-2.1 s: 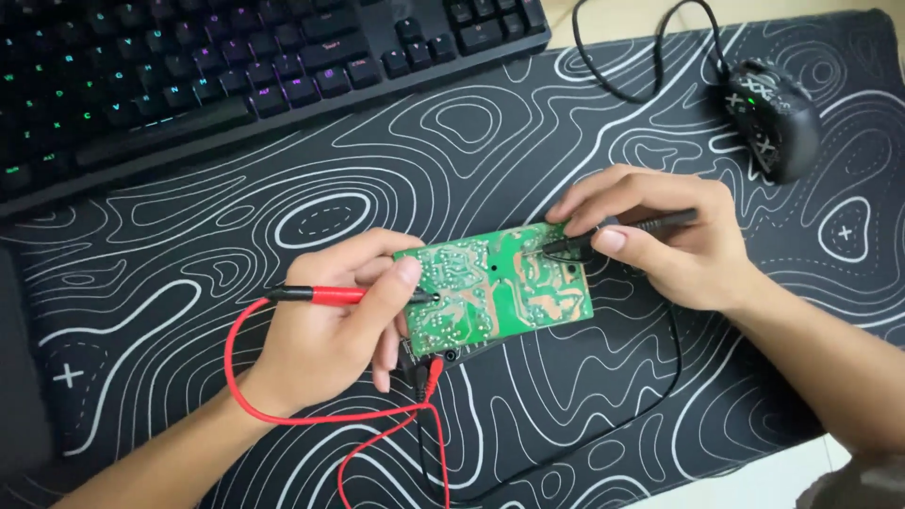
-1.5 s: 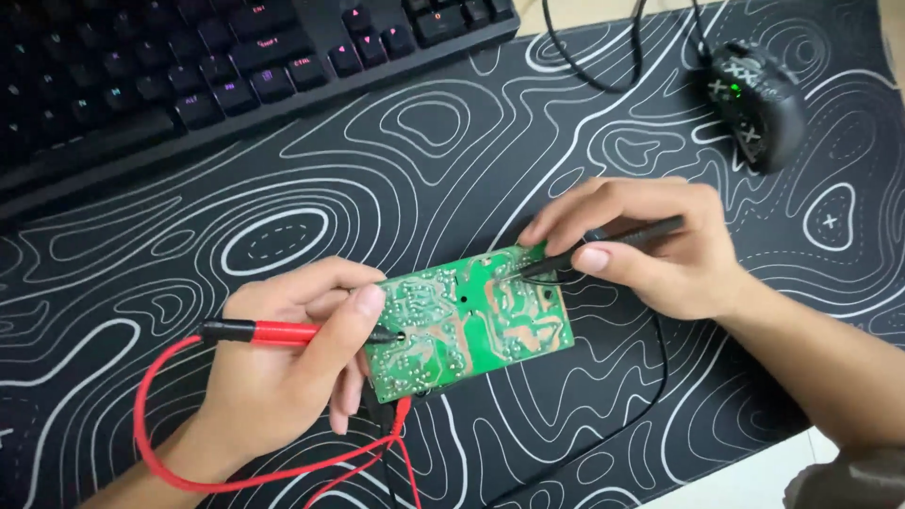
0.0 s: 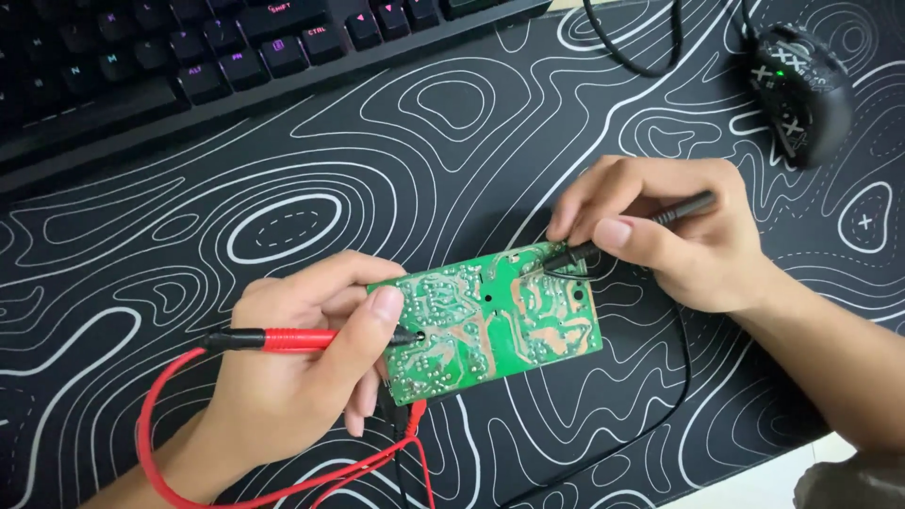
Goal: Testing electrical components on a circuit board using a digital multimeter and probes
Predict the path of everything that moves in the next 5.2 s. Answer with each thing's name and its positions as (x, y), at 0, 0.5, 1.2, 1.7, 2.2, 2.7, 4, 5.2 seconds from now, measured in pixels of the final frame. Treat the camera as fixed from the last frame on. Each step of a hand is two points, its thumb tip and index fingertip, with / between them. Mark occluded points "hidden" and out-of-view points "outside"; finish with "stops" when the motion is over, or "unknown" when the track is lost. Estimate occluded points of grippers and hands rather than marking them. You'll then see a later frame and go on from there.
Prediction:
red multimeter probe: (307, 339) (306, 339) (315, 337) (314, 332) (312, 332) (325, 294) (323, 322) (319, 323)
black multimeter probe: (629, 232) (625, 223) (620, 217) (625, 222) (626, 224) (617, 232) (618, 244) (619, 248)
left hand: (393, 300)/(414, 314) (394, 298)/(412, 313) (401, 299)/(412, 299) (399, 294)/(413, 296) (398, 292)/(402, 307) (406, 282)/(373, 326) (406, 296)/(368, 342) (404, 297)/(370, 343)
right hand: (597, 225)/(589, 249) (593, 211)/(593, 237) (592, 213)/(584, 232) (594, 224)/(568, 234) (586, 242)/(569, 233) (577, 250)/(560, 241) (571, 258)/(554, 255) (578, 268)/(556, 251)

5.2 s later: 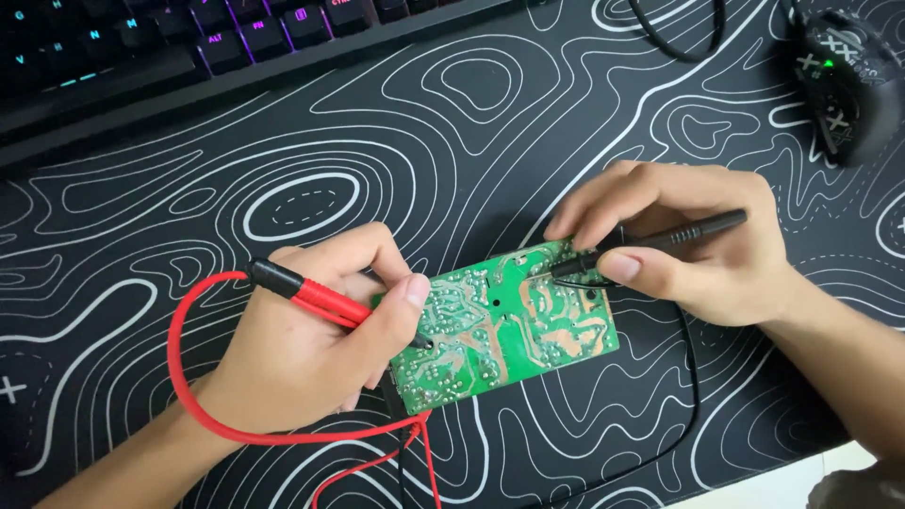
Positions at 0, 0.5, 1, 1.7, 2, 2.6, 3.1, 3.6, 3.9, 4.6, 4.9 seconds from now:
black multimeter probe: (649, 243) (650, 245) (687, 236) (703, 235) (704, 230) (700, 220) (696, 220) (678, 227) (668, 234) (637, 238) (643, 229)
right hand: (606, 262)/(581, 244) (612, 263)/(592, 245) (642, 246)/(621, 234) (659, 248)/(633, 236) (657, 237)/(621, 217) (681, 228)/(613, 223) (695, 234)/(610, 225) (660, 243)/(596, 224) (637, 246)/(592, 227) (596, 259)/(562, 236) (603, 243)/(559, 228)

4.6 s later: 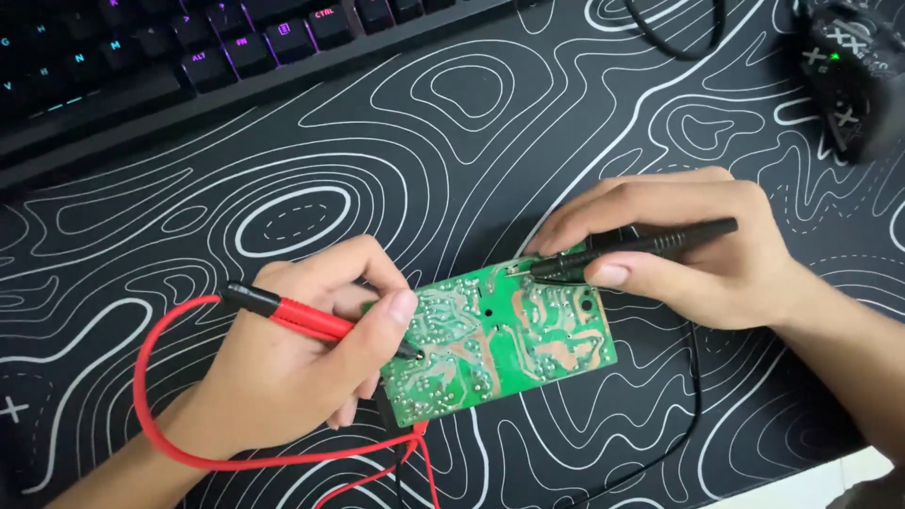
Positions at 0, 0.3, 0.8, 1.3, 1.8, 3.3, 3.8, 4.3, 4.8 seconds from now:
red multimeter probe: (318, 322) (321, 323) (316, 333) (306, 345) (302, 343) (315, 330) (312, 332) (308, 322) (302, 329)
black multimeter probe: (632, 247) (638, 237) (653, 217) (684, 227) (692, 246) (664, 248) (692, 227) (706, 257) (699, 251)
left hand: (408, 295)/(392, 335) (407, 297)/(391, 337) (413, 313)/(392, 338) (426, 346)/(382, 344) (427, 338)/(376, 346) (430, 319)/(389, 349) (414, 312)/(392, 342) (402, 290)/(387, 335) (395, 293)/(384, 342)
right hand: (589, 269)/(555, 245) (596, 254)/(552, 237) (621, 227)/(563, 232) (639, 231)/(581, 234) (620, 237)/(572, 242) (587, 249)/(552, 241) (645, 237)/(601, 202) (657, 274)/(643, 249) (661, 263)/(634, 252)

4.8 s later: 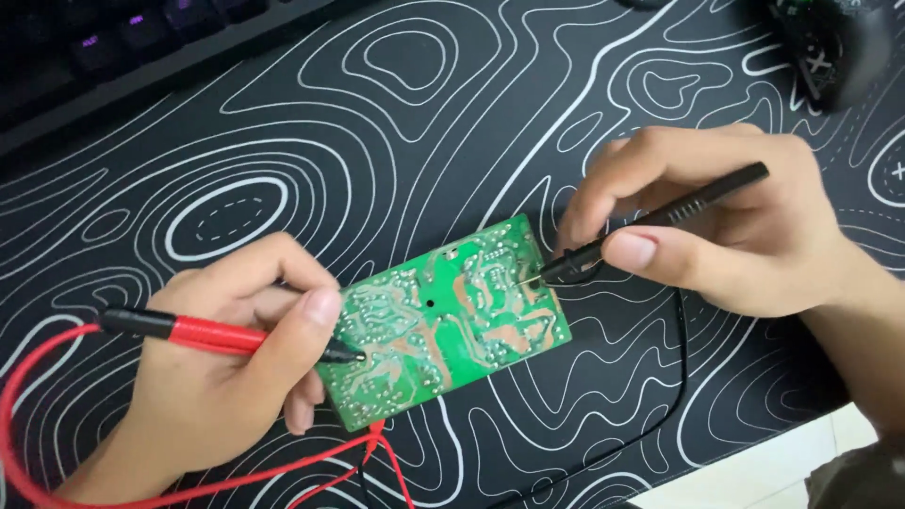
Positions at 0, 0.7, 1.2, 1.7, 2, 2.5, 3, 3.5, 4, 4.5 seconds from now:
green and tan circuit board: (443, 322) (418, 328) (440, 320) (443, 321) (439, 321) (441, 320) (441, 321) (444, 326) (430, 304) (432, 300)
black multimeter probe: (652, 222) (659, 184) (681, 159) (668, 168) (672, 180) (671, 177) (680, 198) (689, 204) (697, 228) (701, 248)
right hand: (612, 238)/(585, 227) (635, 197)/(611, 193) (640, 166)/(612, 161) (605, 202)/(573, 195) (606, 209)/(578, 208) (601, 206)/(575, 212) (607, 224)/(580, 224) (608, 232)/(582, 239) (613, 258)/(589, 267) (611, 275)/(592, 283)

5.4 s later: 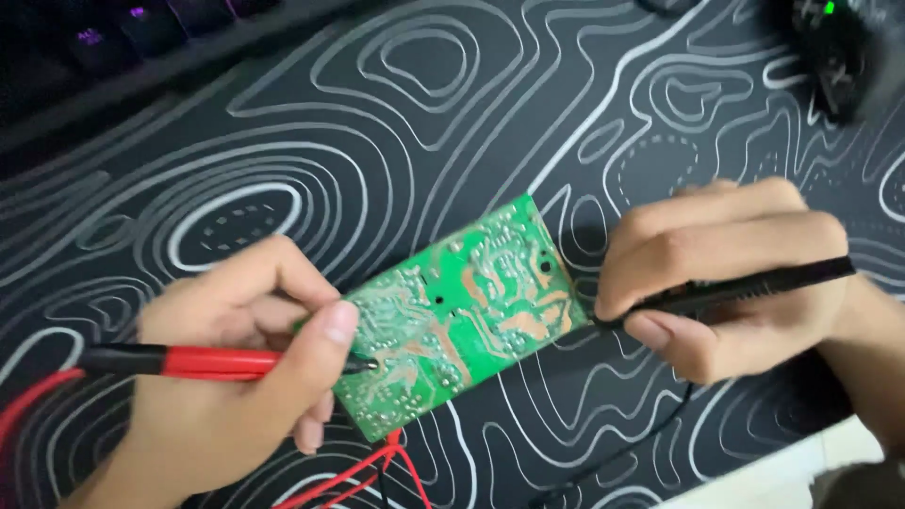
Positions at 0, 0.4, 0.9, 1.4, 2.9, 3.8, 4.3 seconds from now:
green and tan circuit board: (448, 318) (449, 320) (452, 331) (447, 327) (407, 324) (455, 350) (440, 347)
red multimeter probe: (223, 363) (226, 379) (242, 440) (241, 434) outside hidden hidden
black multimeter probe: (725, 294) (732, 283) (751, 250) (751, 241) (675, 212) (585, 251) (604, 237)
left hand: (348, 312)/(326, 347) (354, 331)/(331, 357) (385, 371)/(340, 376) (386, 363)/(332, 377) (308, 459)/(239, 390) (355, 469)/(354, 423) (366, 443)/(356, 407)
right hand: (623, 307)/(609, 310) (634, 304)/(613, 304) (654, 276)/(637, 282) (660, 268)/(641, 276) (628, 212)/(531, 260) (613, 250)/(525, 269) (579, 262)/(519, 260)

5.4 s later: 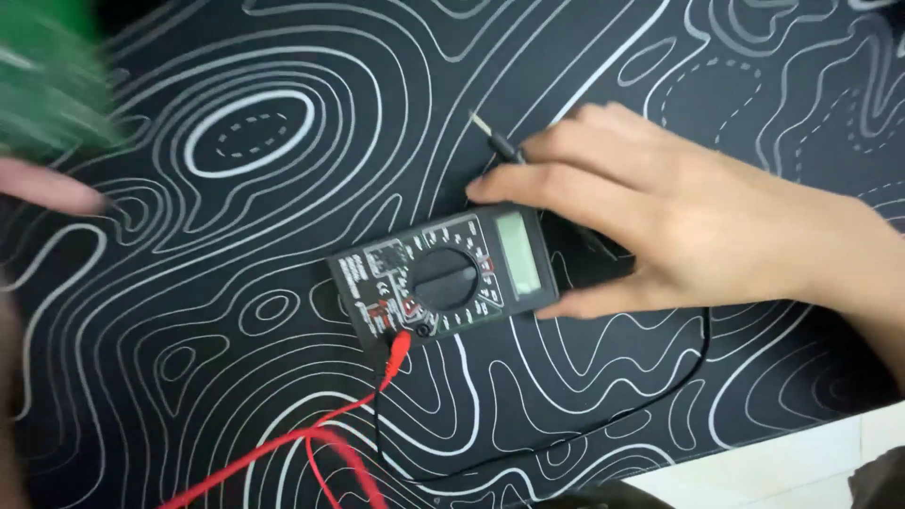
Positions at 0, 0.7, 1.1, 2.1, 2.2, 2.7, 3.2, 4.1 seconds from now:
green and tan circuit board: (45, 78) (429, 255) (412, 227) (457, 307) (457, 311) (438, 304) (444, 296) (534, 208)
red multimeter probe: hidden (180, 243) (198, 443) hidden hidden hidden hidden hidden
black multimeter probe: (544, 187) (789, 92) (671, 185) (648, 196) (652, 198) (643, 206) (601, 204) (760, 96)
left hand: (57, 218)/(94, 161) (317, 218)/(364, 243) (375, 371)/(336, 259) (443, 406)/(426, 389) (443, 403)/(427, 390) (392, 385)/(404, 380) (431, 416)/(417, 372) (385, 321)/(333, 189)
right hand: (541, 320)/(485, 187) (704, 108)/(627, 100) (652, 206)/(543, 220) (603, 248)/(559, 184) (609, 254)/(564, 189) (595, 260)/(562, 197) (543, 363)/(533, 190) (620, 315)/(658, 92)

